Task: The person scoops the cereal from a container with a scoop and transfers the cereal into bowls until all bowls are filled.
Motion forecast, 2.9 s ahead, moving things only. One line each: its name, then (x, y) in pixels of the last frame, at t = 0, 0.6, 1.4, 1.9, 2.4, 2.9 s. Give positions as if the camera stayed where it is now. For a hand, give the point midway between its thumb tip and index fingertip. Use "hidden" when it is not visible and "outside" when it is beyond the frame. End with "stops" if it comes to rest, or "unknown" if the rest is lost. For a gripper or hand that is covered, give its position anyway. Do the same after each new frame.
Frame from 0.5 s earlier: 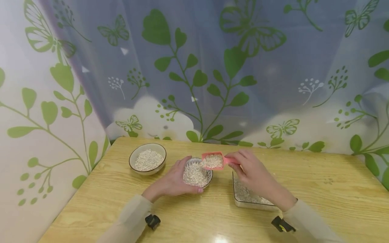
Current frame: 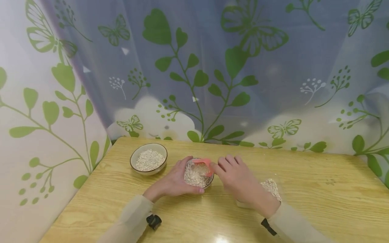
pink plastic scoop: (204, 167) (205, 162) (233, 161) (268, 175) (274, 184) (260, 187)
right hand: (217, 166) (217, 165) (244, 160) (276, 170) (277, 177) (267, 182)

